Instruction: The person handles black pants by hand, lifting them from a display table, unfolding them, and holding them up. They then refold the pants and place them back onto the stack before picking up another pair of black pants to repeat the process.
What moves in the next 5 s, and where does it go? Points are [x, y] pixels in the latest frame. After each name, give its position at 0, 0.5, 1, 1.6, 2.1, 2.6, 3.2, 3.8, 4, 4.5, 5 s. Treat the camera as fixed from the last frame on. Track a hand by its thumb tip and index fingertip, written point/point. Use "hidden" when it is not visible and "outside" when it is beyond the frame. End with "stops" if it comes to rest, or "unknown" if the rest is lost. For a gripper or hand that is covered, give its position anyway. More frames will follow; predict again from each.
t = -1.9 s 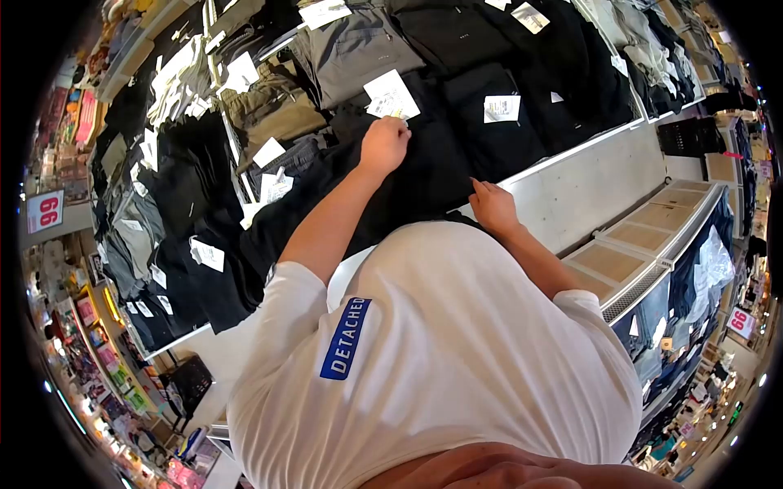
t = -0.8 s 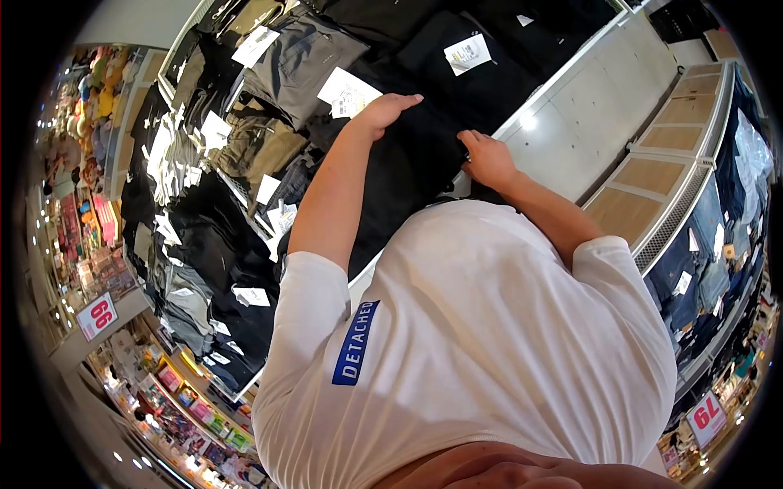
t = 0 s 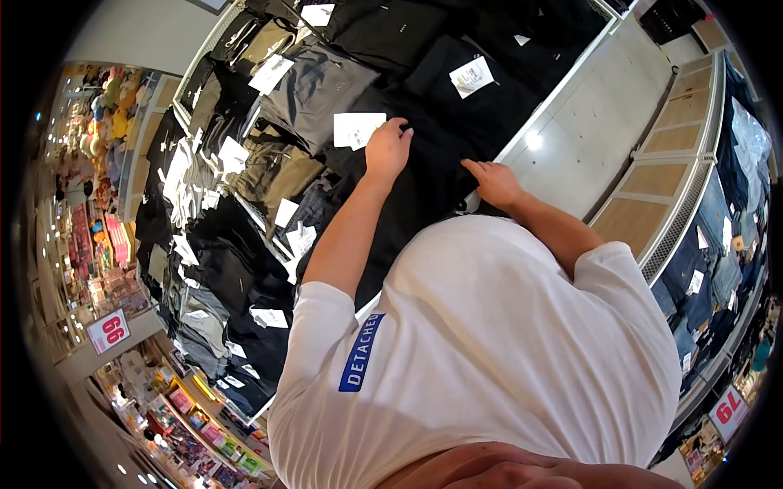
black pants with white tag: [418, 181] [421, 184] [423, 173] [426, 170] [414, 184] [435, 162] [440, 148] [440, 152] [443, 141] [438, 139] [432, 145]
left hand: [410, 132]/[404, 123] [407, 142]/[397, 145] [423, 123]/[416, 128] [418, 164]/[406, 176] [466, 91]/[459, 75] [426, 146]/[419, 144] [430, 173]/[416, 172] [431, 115]/[424, 112] [425, 119]/[418, 117] [411, 115]/[397, 101] [415, 144]/[395, 139]
right hand: [480, 182]/[464, 160] [479, 193]/[483, 182] [482, 187]/[478, 168] [490, 157]/[482, 152] [521, 153]/[517, 150] [491, 114]/[491, 107] [515, 54]/[508, 50] [515, 43]/[511, 43] [514, 42]/[510, 42] [499, 43]/[498, 40] [501, 47]/[501, 47]

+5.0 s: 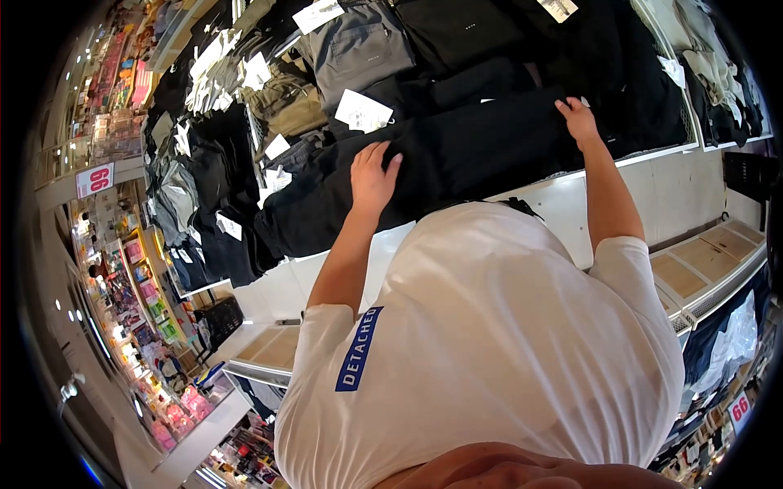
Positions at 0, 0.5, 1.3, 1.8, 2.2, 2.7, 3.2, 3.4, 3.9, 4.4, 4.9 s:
black pants with white tag: [422, 161] [428, 161] [432, 176] [427, 167] [429, 159] [416, 167] [386, 178] [358, 190] [316, 205] [316, 208] [334, 190]
left hand: [400, 157]/[387, 142] [399, 163]/[383, 151] [499, 100]/[496, 87] [404, 152]/[405, 136] [409, 201]/[405, 180] [399, 225]/[385, 199] [370, 223]/[356, 204] [336, 218]/[324, 203] [310, 155]/[308, 147] [300, 224]/[300, 216] [337, 222]/[337, 209]
right hand: [556, 101]/[559, 100] [564, 112]/[566, 112] [548, 123]/[542, 126] [512, 161]/[523, 142] [545, 115]/[556, 108] [559, 109]/[566, 108] [534, 123]/[534, 116] [482, 125]/[479, 110] [326, 177]/[326, 159] [346, 193]/[347, 178] [443, 171]/[458, 163]

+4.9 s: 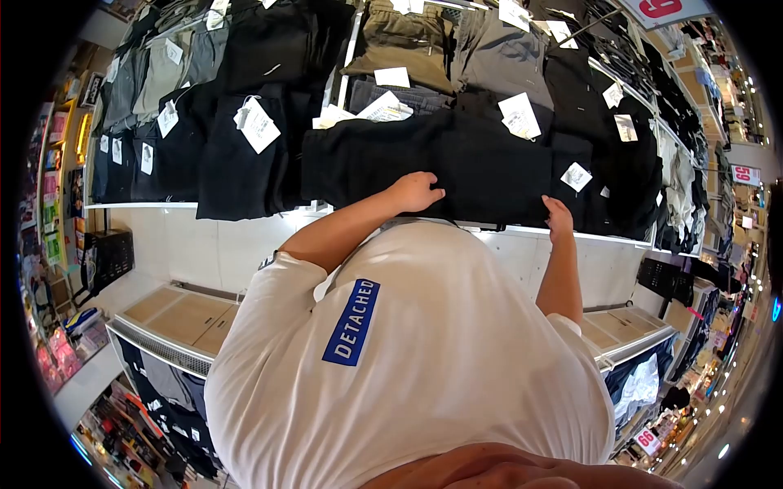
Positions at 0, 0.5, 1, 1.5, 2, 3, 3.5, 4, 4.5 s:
black pants with white tag: [431, 159] [433, 170] [430, 166] [365, 169] [439, 159] [646, 201] [652, 217] [652, 239] [648, 239]
left hand: [439, 193]/[433, 179] [323, 164]/[301, 154] [320, 170]/[297, 158] [329, 176]/[314, 147] [425, 200]/[431, 163] [502, 206]/[507, 194] [558, 209]/[566, 198] [573, 175]/[584, 161] [585, 177]/[586, 147]
right hand: [542, 196]/[544, 196] [545, 191]/[549, 189] [543, 186]/[547, 188] [384, 165]/[392, 153] [434, 196]/[457, 130] [657, 211]/[666, 176] [670, 224]/[674, 197] [669, 259]/[672, 232] [665, 252]/[670, 228]

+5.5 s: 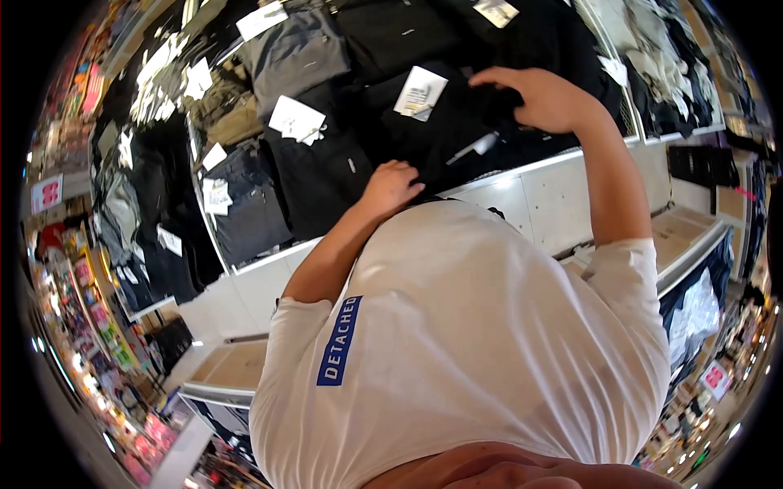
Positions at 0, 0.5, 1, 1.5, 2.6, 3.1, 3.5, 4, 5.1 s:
black pants with white tag: [477, 134] [453, 134] [434, 130] [430, 137] [425, 122] stops
black pants with paper tags: hidden hidden hidden hidden [549, 74] [549, 74] [549, 74] [549, 74] [585, 111]
left hand: [422, 188]/[410, 182] [429, 196]/[418, 192] [424, 188]/[406, 178] [412, 194]/[396, 177] [372, 207]/[367, 180] [399, 213]/[403, 187] [511, 196]/[515, 172] [555, 107]/[529, 76] [629, 104]/[627, 96]
right hand: [525, 109]/[477, 79] [451, 89]/[413, 80] [401, 78]/[384, 68] [426, 73]/[432, 49] [470, 192]/[476, 175] [483, 204]/[482, 184] [560, 262]/[562, 261] [556, 303]/[556, 302] [624, 132]/[612, 126]

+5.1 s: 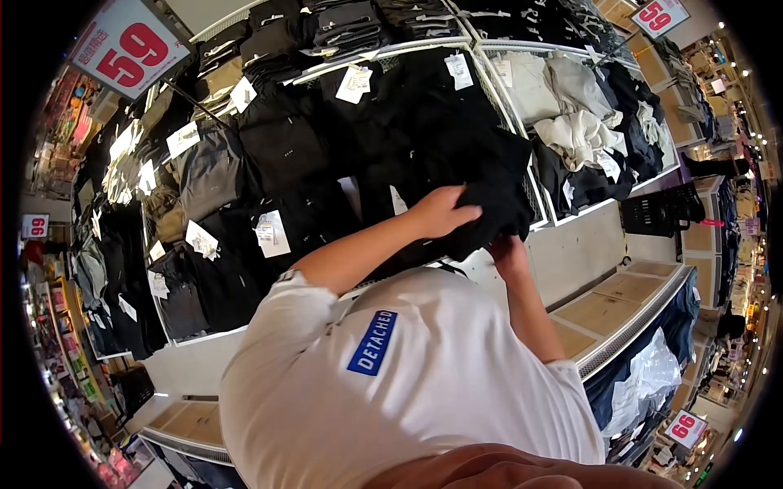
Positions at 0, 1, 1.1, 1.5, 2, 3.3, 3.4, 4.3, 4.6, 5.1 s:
black pants with paper tags: [483, 202] [404, 247] [401, 252] [403, 232] [383, 216] [315, 257] [316, 248] [259, 266] [255, 289] [294, 257]
left hand: [476, 213]/[481, 199] [429, 224]/[432, 200] [418, 222]/[435, 199] [356, 265]/[376, 230] [350, 242]/[342, 227] [238, 297]/[241, 277] [235, 289]/[238, 272] [154, 347]/[145, 317] [155, 385]/[140, 362] [152, 369]/[143, 348]
right hand: [509, 228]/[498, 221] [470, 218]/[456, 191] [463, 219]/[447, 194] [465, 191]/[461, 164] [353, 212]/[338, 185] [250, 287]/[240, 275] [262, 306]/[252, 297] [364, 229]/[371, 234] [388, 179]/[365, 186] [500, 119]/[485, 118]

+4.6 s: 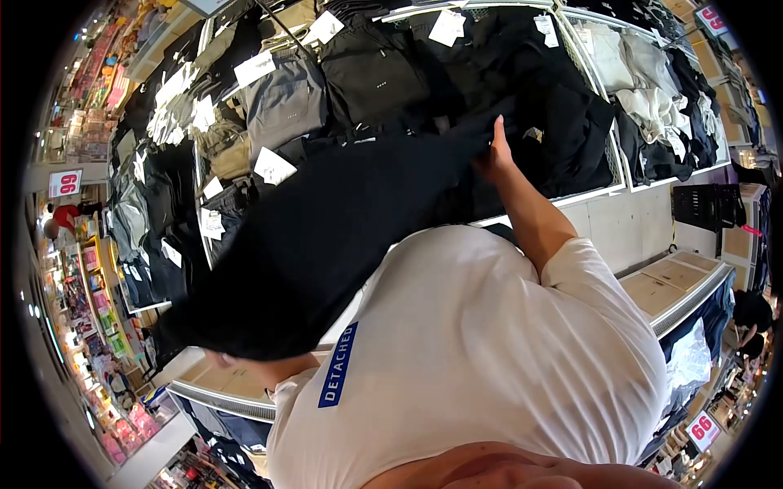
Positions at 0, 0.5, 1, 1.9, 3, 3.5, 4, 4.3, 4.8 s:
black pants with paper tags: [330, 226] [374, 188] [413, 179] [406, 184] [393, 171] [406, 160] [398, 150] [429, 142] [488, 156]
left hand: [211, 332]/[192, 304] [201, 315]/[191, 292] [286, 239]/[281, 226] [244, 248]/[237, 245] [258, 230]/[238, 220] [408, 95]/[398, 91] [377, 118]/[364, 99] [357, 84]/[348, 63] [455, 78]/[439, 60]
right hand: [496, 118]/[469, 122] [632, 73]/[616, 70] [538, 120]/[554, 112] [565, 104]/[572, 96] [547, 41]/[541, 30] [420, 43]/[403, 23] [490, 101]/[501, 101] [564, 116]/[551, 110] [558, 122]/[556, 119]

